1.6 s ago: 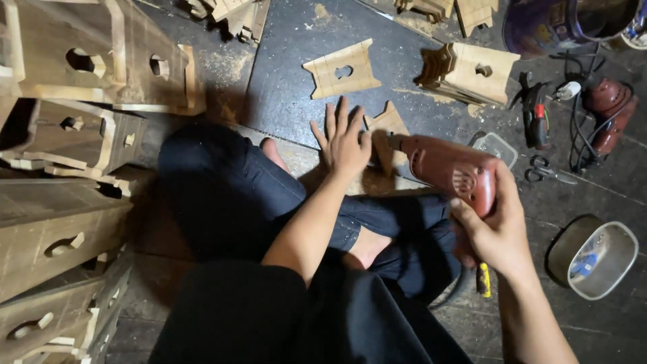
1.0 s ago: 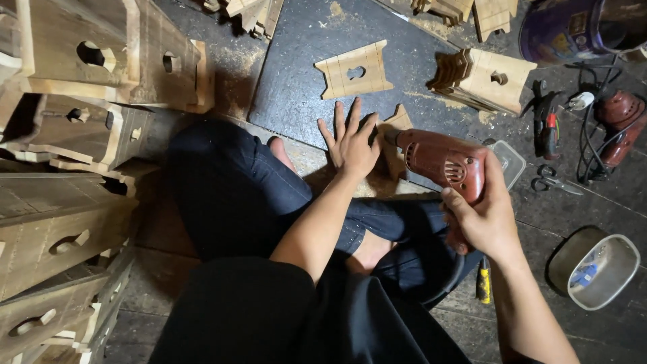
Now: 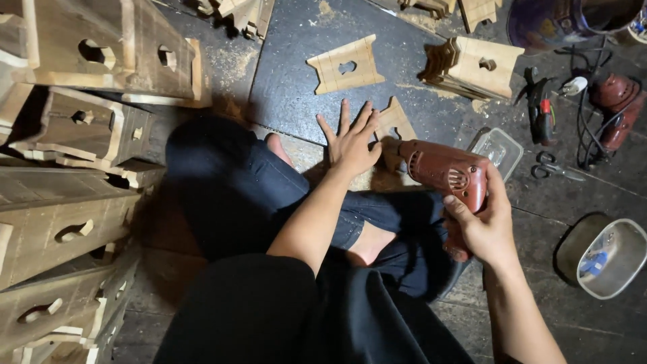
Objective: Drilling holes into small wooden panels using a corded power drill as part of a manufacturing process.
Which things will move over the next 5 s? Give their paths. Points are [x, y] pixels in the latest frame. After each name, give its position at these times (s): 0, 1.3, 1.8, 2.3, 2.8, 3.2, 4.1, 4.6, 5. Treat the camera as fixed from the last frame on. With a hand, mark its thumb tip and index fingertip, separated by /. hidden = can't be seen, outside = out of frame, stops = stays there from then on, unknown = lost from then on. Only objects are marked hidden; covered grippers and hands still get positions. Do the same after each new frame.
red corded power drill: [443, 172] [533, 230] [466, 209] [451, 201] [439, 187] [459, 181] [423, 143] [448, 159] [448, 172]
left hand: [379, 145]/[376, 114] [390, 148]/[388, 103] [388, 162]/[382, 120] [387, 162]/[381, 117] [382, 165]/[381, 114] [381, 146]/[371, 102] [375, 134]/[367, 105] [374, 134]/[368, 102] [375, 139]/[370, 102]
right hand: [449, 198]/[481, 159] [526, 269]/[580, 238] [470, 240]/[511, 209] [455, 227]/[488, 196] [435, 215]/[464, 167] [465, 215]/[490, 169] [425, 172]/[445, 120] [457, 191]/[483, 139] [445, 204]/[477, 165]

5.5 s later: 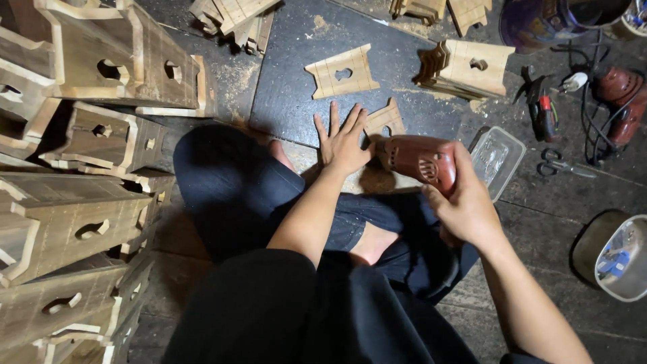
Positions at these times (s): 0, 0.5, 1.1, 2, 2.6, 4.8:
red corded power drill: [421, 161] [458, 172] [493, 223] [478, 212] [479, 211] hidden
tan wooden panel with keyhole cutout: [384, 128] [387, 124] [366, 110] outside outside hidden
left hand: [375, 148]/[364, 110] [369, 152]/[364, 105] [379, 127]/[368, 71] outside outside [405, 324]/[388, 276]
right hand: [420, 193]/[446, 141] [465, 206]/[492, 156] [496, 255]/[494, 227] [478, 244]/[490, 219] [476, 243]/[492, 218] unknown

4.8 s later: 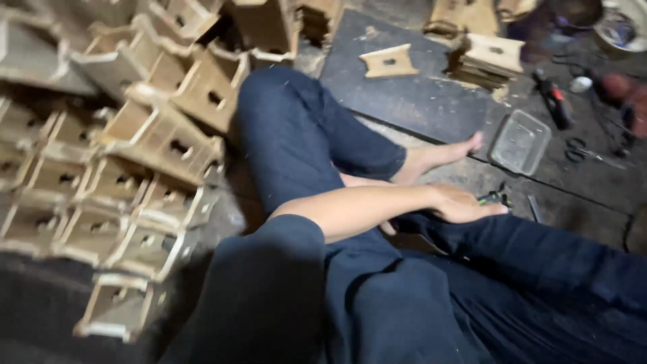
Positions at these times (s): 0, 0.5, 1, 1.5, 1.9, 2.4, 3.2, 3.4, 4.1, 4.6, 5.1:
red corded power drill: hidden hidden [626, 175] [557, 131] [552, 130] [557, 122] [493, 116] [491, 114] [481, 91] [492, 74] [471, 71]
light wooden panel with keyhole cutout: [389, 62] [389, 62] [389, 62] [389, 62] [417, 77] [429, 120] [432, 113] stops
left hand: [506, 209]/[472, 213] [472, 195]/[471, 187] [460, 208]/[452, 200] [451, 217]/[459, 202] [416, 100]/[417, 71] [420, 122]/[422, 101] [431, 126]/[421, 97] [432, 126]/[421, 100] [432, 136]/[423, 98] [420, 105]/[412, 90] [417, 110]/[412, 94]

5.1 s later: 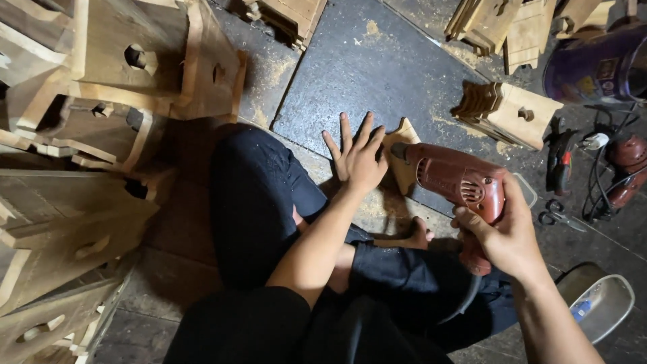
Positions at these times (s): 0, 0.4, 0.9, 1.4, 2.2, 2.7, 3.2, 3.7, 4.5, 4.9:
red corded power drill: [456, 178] [448, 175] [457, 182] [462, 201] [464, 204] [522, 258] [465, 229] [454, 222] [452, 211] [458, 171]
left hand: [383, 154]/[382, 129] [384, 162]/[381, 128] [390, 168]/[384, 133] [390, 169]/[385, 130] [389, 178]/[386, 133] [391, 175]/[379, 145] [390, 176]/[391, 140] [389, 174]/[393, 138] [388, 183]/[394, 135] [379, 139]/[380, 121]
right hand: [464, 214]/[476, 174] [457, 215]/[472, 153] [464, 218]/[481, 166] [468, 235]/[481, 193] [474, 245]/[492, 193] [513, 295]/[553, 266] [463, 261]/[495, 228] [453, 252]/[484, 214] [461, 249]/[481, 198] [460, 207]/[484, 164]

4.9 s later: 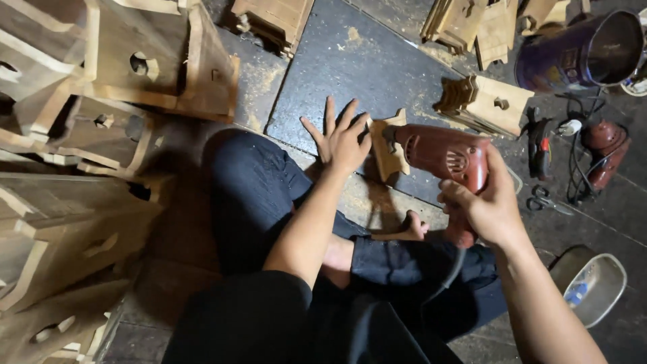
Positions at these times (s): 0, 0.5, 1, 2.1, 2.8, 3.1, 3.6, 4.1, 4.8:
red corded power drill: [445, 155] [437, 152] [428, 142] [432, 164] [529, 253] [520, 259] [519, 261] [517, 258] [522, 255]
light wooden panel with keyhole cutout: [389, 146] [389, 145] [390, 141] [391, 139] [394, 154] [393, 167] outside outside outside
pale wooden panel with keyhole cutout: [500, 103] [500, 103] [500, 103] [500, 103] [500, 103] [500, 103] [500, 103] [500, 103] [492, 116]
left hand: [370, 135]/[369, 119] [369, 135]/[369, 117] [375, 146]/[370, 114] [370, 161]/[372, 110] [368, 178]/[402, 155] [374, 170]/[383, 142] outside outside [472, 137]/[509, 97]
right hand: [449, 188]/[468, 146] [439, 184]/[455, 142] [436, 173]/[449, 129] [438, 199]/[449, 148] [538, 307]/[523, 265] [511, 295]/[504, 266] [510, 301]/[503, 269] [507, 295]/[502, 264] [513, 291]/[506, 261]

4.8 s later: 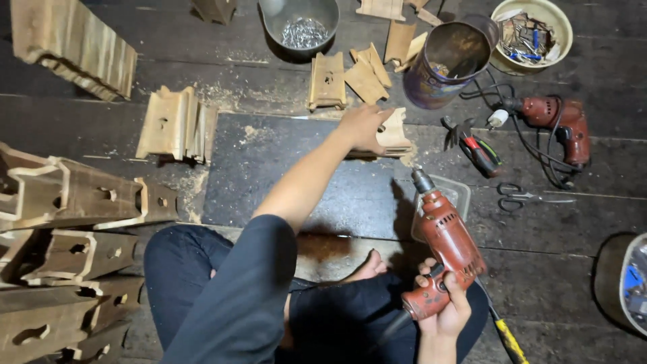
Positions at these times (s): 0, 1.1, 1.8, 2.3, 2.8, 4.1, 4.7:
red corded power drill: [450, 238] [419, 248] [365, 235] [361, 233] [350, 214] [321, 187] [302, 185]
pale wooden panel with keyhole cutout: [384, 128] [320, 215] [323, 195] [324, 195] [328, 191] [320, 187] [322, 187]
left hand: [380, 152]/[391, 108] [320, 231]/[317, 201] [329, 219]/[305, 191] [329, 214]/[308, 192] [339, 219]/[310, 188] [311, 194]/[300, 183] [323, 202]/[302, 183]
right hand: [451, 278]/[443, 251] [418, 290]/[441, 252] [373, 267]/[389, 225] [365, 259]/[380, 220] [365, 241]/[358, 198] [333, 210]/[331, 171] [314, 208]/[310, 165]

